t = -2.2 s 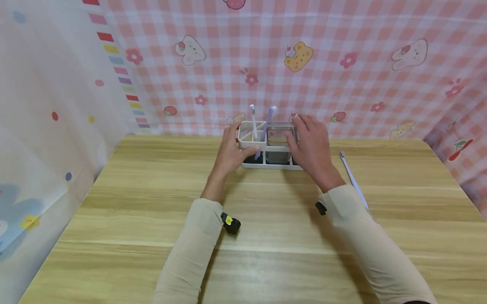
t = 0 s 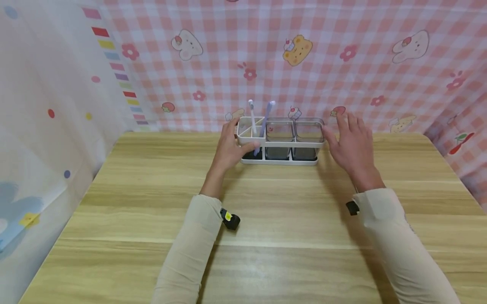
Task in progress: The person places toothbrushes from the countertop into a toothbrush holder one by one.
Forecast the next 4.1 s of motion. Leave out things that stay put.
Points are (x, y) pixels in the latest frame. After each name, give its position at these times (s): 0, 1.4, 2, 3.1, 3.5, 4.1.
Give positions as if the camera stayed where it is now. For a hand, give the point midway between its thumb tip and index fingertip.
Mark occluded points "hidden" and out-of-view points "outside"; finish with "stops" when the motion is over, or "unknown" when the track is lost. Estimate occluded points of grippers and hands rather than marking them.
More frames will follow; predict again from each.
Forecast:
right hand: (326, 120) (338, 136) (337, 147) (341, 151) stops

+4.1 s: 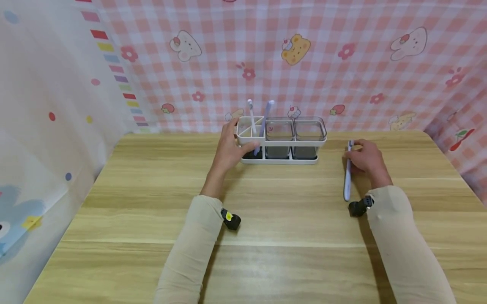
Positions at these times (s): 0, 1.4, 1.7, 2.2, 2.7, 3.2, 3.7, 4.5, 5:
light blue toothbrush: (348, 171) (340, 155) (339, 152) (336, 147) (338, 137) (339, 123) (337, 110) (330, 103) (328, 96)
right hand: (341, 149) (339, 130) (337, 126) (337, 118) (342, 110) (348, 97) (351, 88) (345, 78) (344, 73)

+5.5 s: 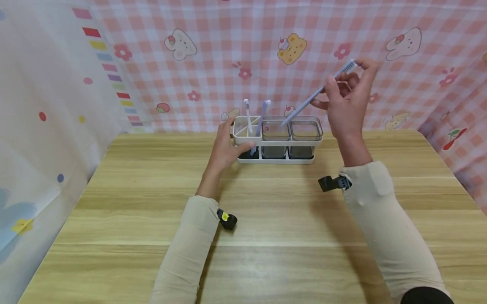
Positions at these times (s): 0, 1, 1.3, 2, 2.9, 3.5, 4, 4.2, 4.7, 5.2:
light blue toothbrush: (317, 94) (295, 97) (288, 104) (282, 107) (275, 110) (273, 112) (269, 115) (268, 117) (266, 120) (263, 124)
right hand: (332, 71) (306, 77) (299, 82) (291, 87) (280, 92) (278, 95) (275, 98) (273, 101) (270, 104) (268, 107)

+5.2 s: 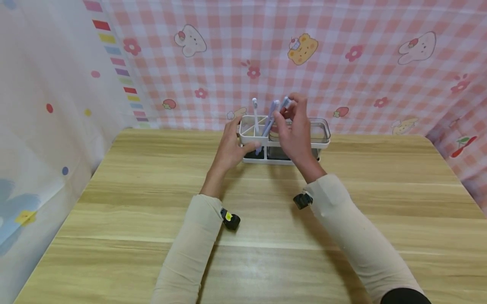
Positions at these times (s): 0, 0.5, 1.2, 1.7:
right hand: (277, 107) (271, 111) (270, 114) (269, 117)

